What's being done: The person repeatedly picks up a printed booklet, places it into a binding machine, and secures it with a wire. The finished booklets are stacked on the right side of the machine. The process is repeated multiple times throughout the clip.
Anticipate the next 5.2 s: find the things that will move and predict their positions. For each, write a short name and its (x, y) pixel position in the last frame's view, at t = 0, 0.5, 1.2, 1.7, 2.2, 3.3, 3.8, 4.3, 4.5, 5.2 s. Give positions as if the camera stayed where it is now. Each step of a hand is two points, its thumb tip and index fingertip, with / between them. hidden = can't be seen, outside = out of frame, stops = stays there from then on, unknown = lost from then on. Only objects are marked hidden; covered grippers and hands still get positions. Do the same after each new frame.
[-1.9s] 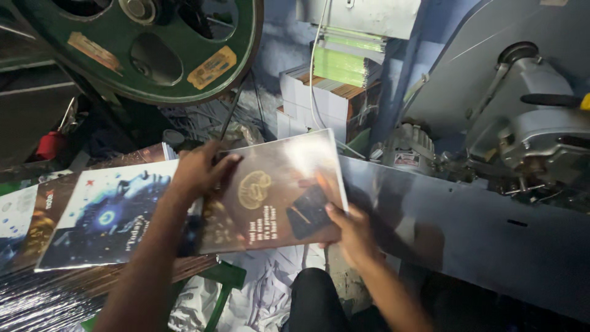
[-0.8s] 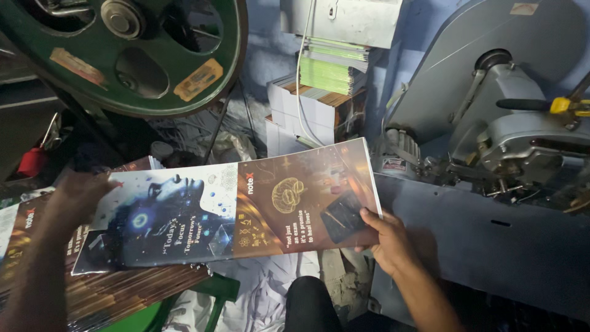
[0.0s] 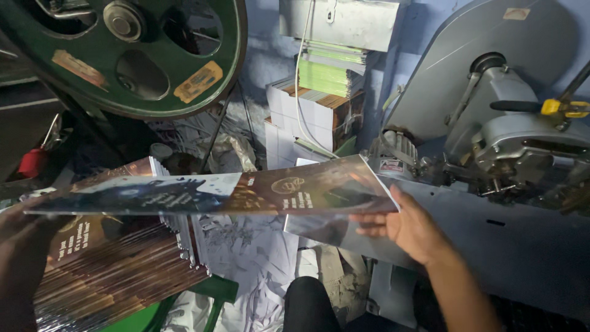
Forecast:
blue and brown printed booklet: (230, 192) (224, 193) (243, 166) (289, 184) (324, 206) (368, 217) (373, 220) (379, 221) (388, 222) (414, 229)
left hand: (56, 209)/(63, 206) (56, 157)/(56, 150) (104, 96)/(103, 77) (185, 131)/(186, 117) (233, 155)/(228, 148) (267, 166)/(264, 146) (271, 169)/(270, 150) (276, 169)/(278, 151) (284, 170)/(285, 152) (305, 175)/(308, 156)
right hand: (394, 189)/(362, 190) (396, 206)/(378, 211) (389, 212)/(381, 214) (412, 195)/(405, 198) (451, 202)/(461, 214) (502, 217)/(507, 201) (510, 218)/(515, 200) (516, 218)/(520, 200) (527, 222)/(535, 209) (561, 228)/(565, 210)

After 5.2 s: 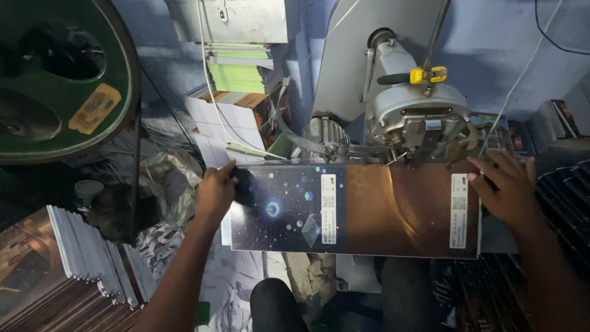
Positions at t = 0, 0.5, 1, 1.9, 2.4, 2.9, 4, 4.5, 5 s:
blue and brown printed booklet: (348, 209) (362, 208) (384, 207) (414, 208) (427, 209) (437, 210) (473, 209) (487, 211) (512, 212)
left hand: (234, 180)/(232, 160) (245, 179)/(245, 160) (266, 179)/(265, 159) (292, 187)/(296, 177) (304, 188)/(308, 176) (312, 186)/(316, 178) (343, 194)/(351, 177) (354, 195)/(365, 176) (370, 206)/(383, 181)
right hand: (470, 177)/(472, 159) (435, 176)/(434, 154) (445, 177)/(453, 161) (419, 179)/(421, 162) (430, 180)/(432, 158) (419, 178)/(427, 160) (435, 177)/(444, 160) (414, 178)/(420, 159) (427, 179)/(438, 157)

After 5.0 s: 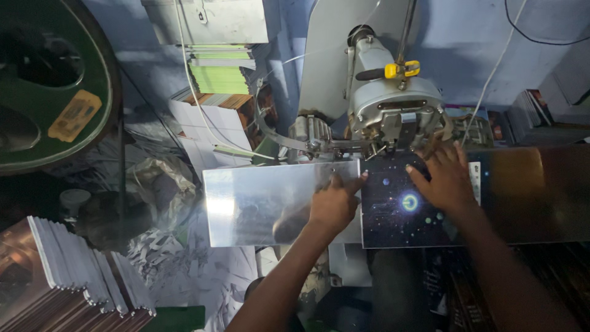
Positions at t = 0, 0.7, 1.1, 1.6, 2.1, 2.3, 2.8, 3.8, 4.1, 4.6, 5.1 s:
blue and brown printed booklet: (490, 198) (494, 199) (493, 197) (520, 198) outside outside outside outside stops
left hand: (355, 200)/(366, 175) (350, 202)/(366, 176) (350, 203)/(363, 176) (347, 207)/(358, 179) (347, 208)/(360, 181) (348, 209)/(358, 182) (348, 208)/(355, 185) (351, 210)/(359, 186) (351, 209)/(359, 182) (350, 206)/(350, 181) (315, 203)/(310, 200)
right hand: (408, 171)/(418, 149) (422, 177)/(427, 152) (486, 188)/(473, 157) (515, 184)/(504, 150) outside outside outside (562, 215)/outside (494, 201)/(509, 173) (416, 202)/(419, 180) (343, 199)/(340, 181)

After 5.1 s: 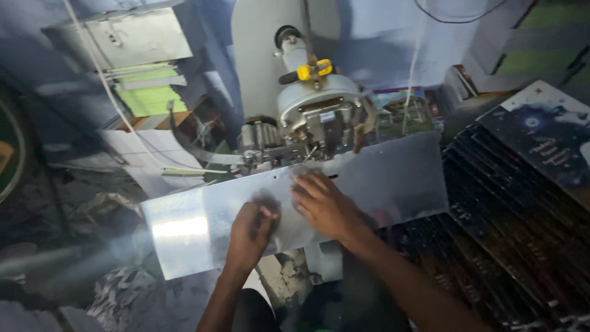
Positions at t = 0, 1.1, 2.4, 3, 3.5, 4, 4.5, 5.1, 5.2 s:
left hand: (271, 217)/(266, 215) (148, 264)/(146, 254) outside outside (111, 328)/(84, 319) (103, 282)/(105, 269) (89, 248)/(83, 242) (74, 255)/(69, 249) (71, 257)/(64, 250)
right hand: (300, 208)/(293, 190) (206, 207)/(202, 180) (207, 210)/(199, 184) (188, 220)/(184, 197) (101, 288)/(107, 294) (156, 263)/(156, 247) (163, 262)/(159, 246) (167, 261)/(165, 245) (169, 263)/(174, 230)

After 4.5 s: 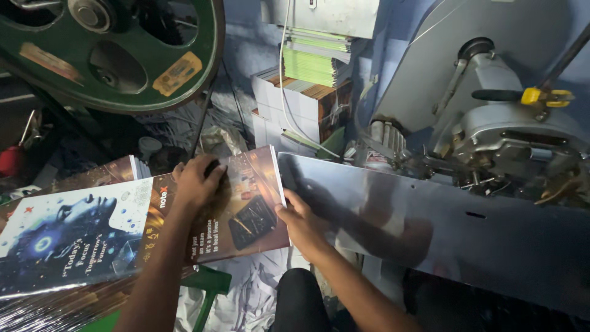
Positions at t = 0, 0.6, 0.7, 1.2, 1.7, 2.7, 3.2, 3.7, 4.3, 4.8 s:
blue and brown printed booklet: (146, 227) (145, 226) (146, 226) (161, 223) (221, 213) (234, 204) (229, 181) (204, 171) (217, 167) (202, 158)
left hand: (222, 169)/(217, 162) (219, 169)/(215, 163) (217, 169)/(213, 161) (236, 166)/(230, 158) (217, 169)/(204, 166) (117, 194)/(105, 197) (61, 205)/(57, 190) (38, 146)/(26, 132) (55, 110)/(46, 90) (59, 96)/(58, 84)
right hand: (277, 209)/(273, 193) (278, 210)/(277, 195) (279, 212)/(288, 186) (286, 222)/(280, 214) (349, 218)/(344, 209) (374, 208)/(368, 207) (380, 189)/(369, 187) (389, 163)/(376, 184) (394, 186)/(373, 191) (367, 195)/(360, 195)

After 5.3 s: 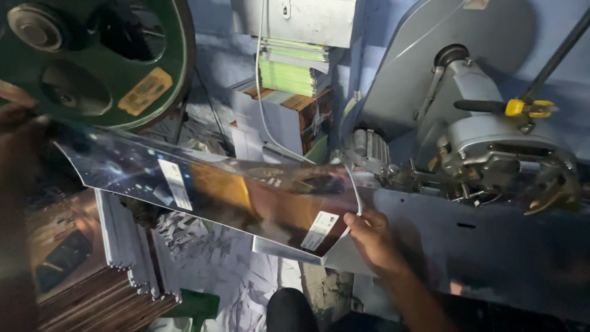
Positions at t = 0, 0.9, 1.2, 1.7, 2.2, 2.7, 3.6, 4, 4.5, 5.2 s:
blue and brown printed booklet: (198, 189) (283, 213) (300, 215) (329, 223) (347, 227) (350, 229) (380, 233) (390, 234) (401, 236) (431, 242)
left hand: (42, 122)/(41, 111) (193, 159)/(193, 148) (202, 161)/(203, 153) (225, 170)/(225, 158) (241, 173)/(242, 163) (241, 175)/(242, 164) (270, 178)/(268, 165) (278, 179)/(276, 165) (284, 180)/(283, 167) (311, 185)/(309, 170)
right hand: (349, 218)/(337, 211) (414, 208)/(417, 221) (431, 207)/(432, 217) (466, 214)/(474, 232) (487, 220)/(489, 201) (492, 221)/(494, 201) (530, 224)/(536, 205) (540, 225)/(542, 204) (527, 221)/(539, 202) (503, 218)/(514, 201)

